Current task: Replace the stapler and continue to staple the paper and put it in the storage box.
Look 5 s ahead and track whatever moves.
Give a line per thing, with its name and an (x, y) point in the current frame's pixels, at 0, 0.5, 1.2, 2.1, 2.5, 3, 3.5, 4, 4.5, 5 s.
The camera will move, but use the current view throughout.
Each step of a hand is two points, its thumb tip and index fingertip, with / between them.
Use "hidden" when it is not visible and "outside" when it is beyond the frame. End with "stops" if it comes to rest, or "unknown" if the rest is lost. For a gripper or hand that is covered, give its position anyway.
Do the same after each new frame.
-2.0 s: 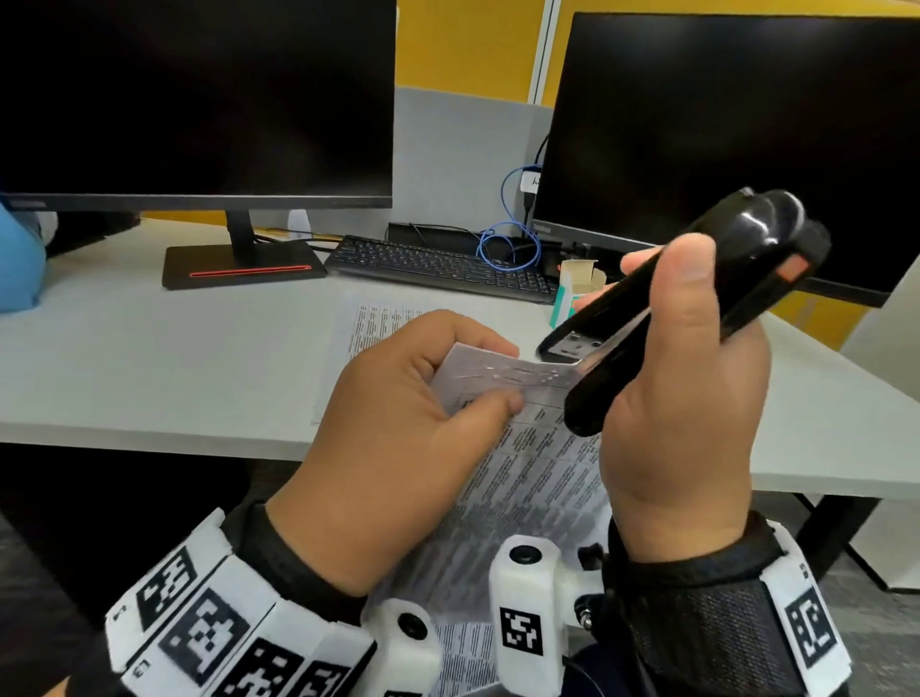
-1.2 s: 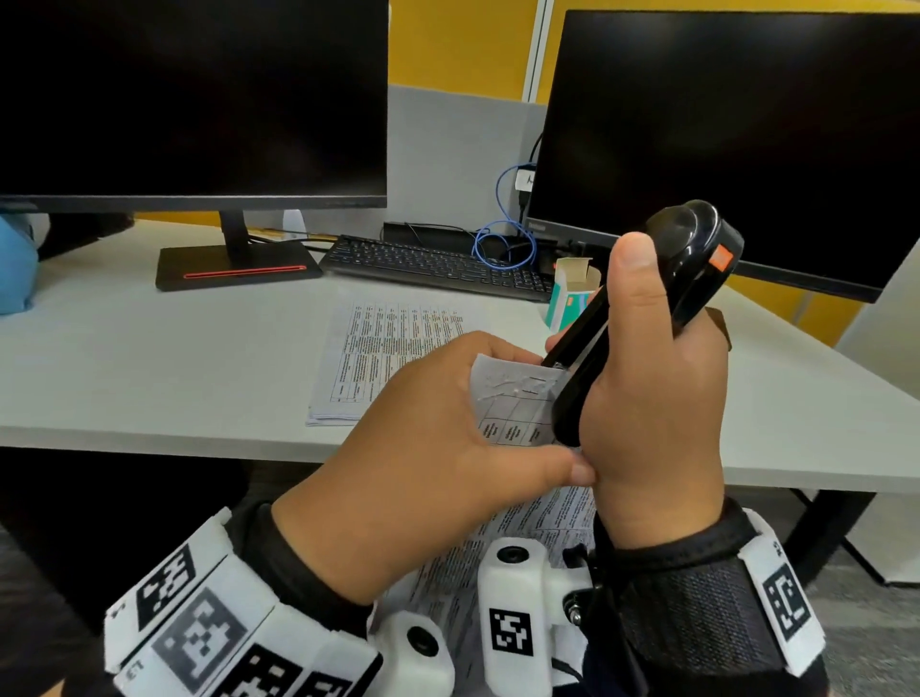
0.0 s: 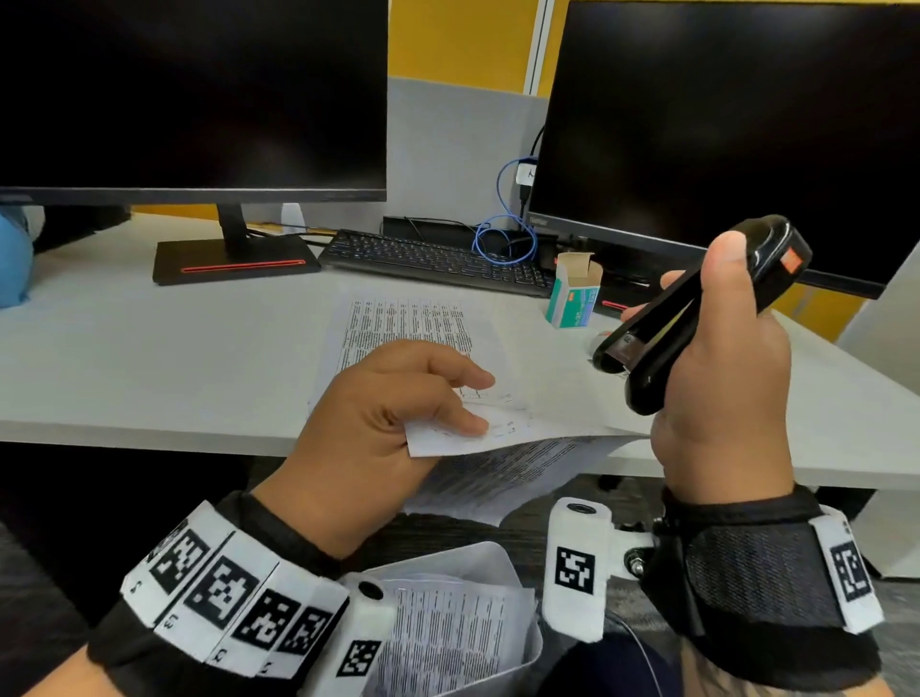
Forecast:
black stapler: (697, 309) (616, 380) (564, 399) stops
set of printed sheets: (510, 463) (445, 477) (432, 486) (450, 588) (437, 628) (436, 636) stops
set of printed sheets: (410, 333) (410, 333) (410, 333) (410, 333) (410, 333) (410, 333) (410, 333) (410, 333) (402, 365) (403, 372)
left hand: (474, 432)/(485, 420) (423, 370)/(432, 371) (399, 380)/(401, 384) (404, 505)/(410, 515) (381, 543)/(393, 536) (437, 517)/(446, 508) (380, 411)/(378, 389) (380, 409)/(380, 398) (382, 407)/(371, 383) (353, 392)/(331, 350)
right hand: (721, 238)/(674, 265) (626, 322)/(591, 339) (515, 367)/(530, 331) (520, 516)/(502, 519) (496, 562)/(490, 564) (453, 555)/(441, 525) (534, 399)/(511, 360) (536, 394)/(511, 370) (534, 372)/(516, 376) (548, 392)/(545, 394)

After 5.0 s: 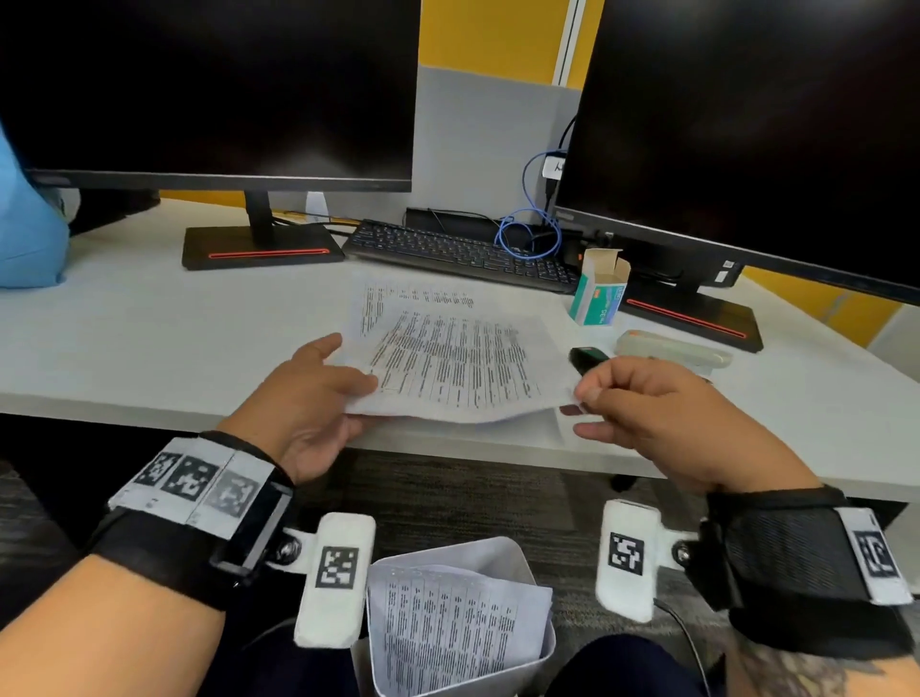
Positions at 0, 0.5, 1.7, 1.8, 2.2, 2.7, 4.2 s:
black stapler: (589, 361) hidden (654, 335) (694, 295) (623, 312) (633, 311) (698, 327)
set of printed sheets: (457, 362) (489, 390) (475, 451) (473, 456) (540, 478) (583, 481) (572, 456)
left hand: (379, 382)/(357, 339) (404, 384)/(408, 346) (411, 365)/(422, 359) (428, 363)/(432, 375) (511, 373)/(493, 403) (560, 397)/(538, 396) (525, 377)/(528, 361)
right hand: (577, 389)/(574, 391) (580, 440)/(565, 393) (646, 321)/(659, 334) (663, 287)/(681, 291) (615, 243)/(596, 289) (655, 232)/(602, 295) (731, 269)/(645, 290)

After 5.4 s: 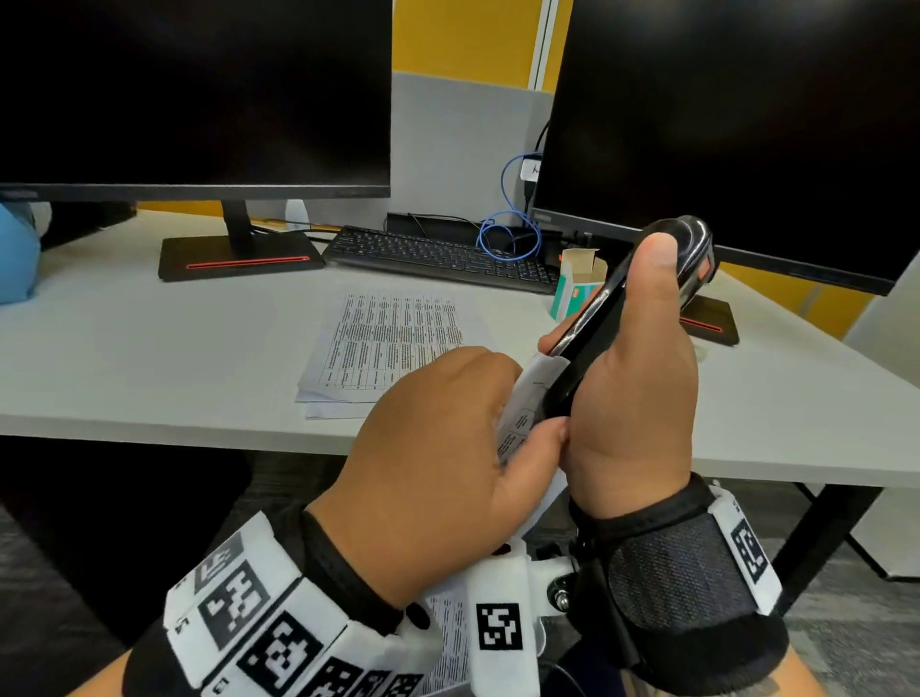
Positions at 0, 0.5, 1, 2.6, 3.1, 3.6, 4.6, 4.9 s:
black stapler: (621, 309) (654, 314) (685, 319) (623, 308) (641, 315) (658, 322) (629, 303) (621, 309)
set of printed sheets: (525, 424) (500, 460) (490, 461) (525, 455) (511, 442) (508, 445) (522, 466) (524, 459)
left hand: (562, 419)/(497, 432) (450, 414)/(470, 420) (480, 379)/(492, 366) (570, 429)/(536, 422) (502, 403)/(502, 386) (496, 380)/(508, 356) (590, 429)/(547, 380) (562, 427)/(521, 420)

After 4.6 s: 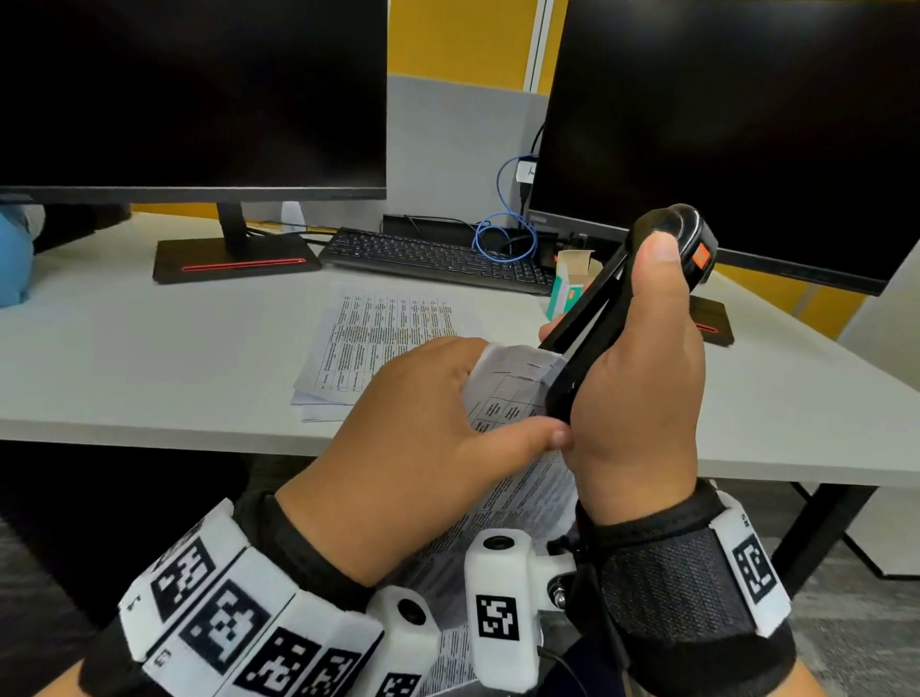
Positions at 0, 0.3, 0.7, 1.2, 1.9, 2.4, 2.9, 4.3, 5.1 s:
black stapler: (621, 305) (617, 312) (644, 309) (615, 364) (546, 394) stops
set of printed sheets: (517, 467) (521, 461) (490, 495) (485, 472) (438, 459) (446, 552) (442, 579) (425, 639) (426, 639)
left hand: (584, 430)/(542, 381) (557, 429)/(516, 421) (491, 417)/(498, 419) (464, 422)/(468, 425) (403, 353)/(406, 364) (413, 471)/(398, 473) (392, 477)/(410, 486) (418, 506)/(428, 503) (341, 392)/(340, 365)
right hand: (650, 245)/(602, 280) (630, 244)/(556, 289) (684, 223)/(620, 264) (663, 283)/(602, 313) (547, 321)/(563, 299) (528, 482)/(508, 483) (516, 507)/(490, 515) (476, 570)/(474, 568) (511, 396)/(482, 361)

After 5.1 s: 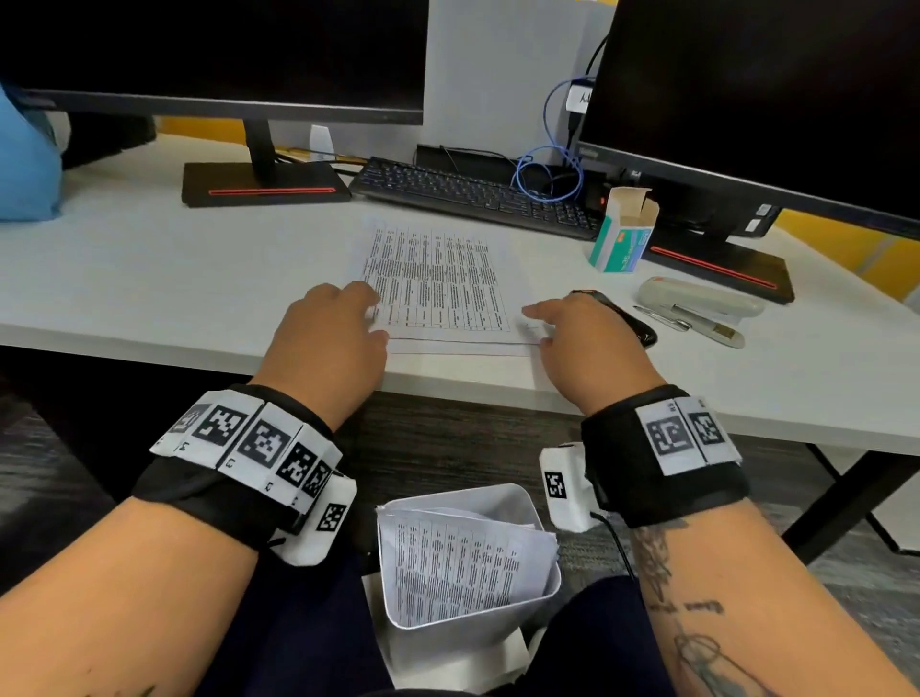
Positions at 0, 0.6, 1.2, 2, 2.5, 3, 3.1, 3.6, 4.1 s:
black stapler: (624, 319) (624, 319) (624, 319) (624, 319) (624, 319) (624, 317) (624, 317) (624, 316) (770, 152)
set of printed sheets: (438, 285) (444, 284) (445, 329) (469, 279) (455, 351) (473, 327) (473, 342) (476, 394) (508, 388)
left hand: (376, 324)/(375, 297) (395, 306)/(397, 311) (370, 291)/(367, 296) (476, 394)/(476, 386) (391, 332)/(408, 306) (404, 311)/(406, 262) (395, 284)/(401, 253) (419, 293)/(430, 275) (477, 282)/(477, 307)
right hand: (552, 340)/(522, 302) (500, 338)/(490, 307) (521, 302)/(505, 298) (532, 280)/(510, 257) (483, 417)/(466, 363) (576, 293)/(588, 260) (581, 311)/(578, 289) (606, 324)/(626, 340) (731, 128)/(699, 139)

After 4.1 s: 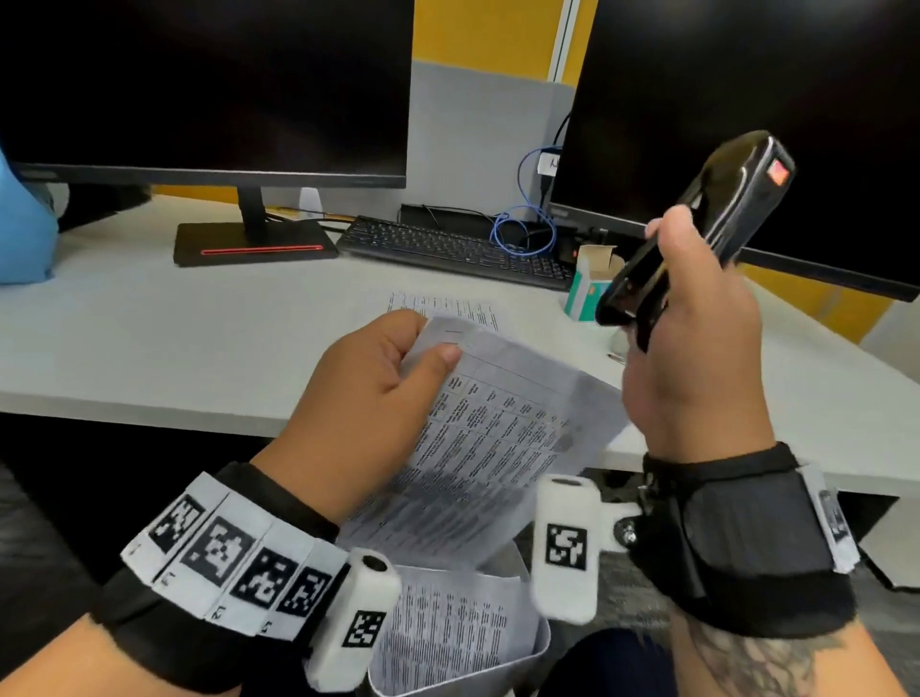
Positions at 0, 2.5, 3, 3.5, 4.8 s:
black stapler: (697, 237) hidden (685, 282) (681, 289) (761, 287)
set of printed sheets: (482, 446) (536, 457) (536, 472) (542, 467) (527, 424)
left hand: (451, 346)/(452, 369) (512, 376)/(528, 374) (572, 374)/(539, 366) (619, 417)/(572, 388) (522, 343)/(526, 330)

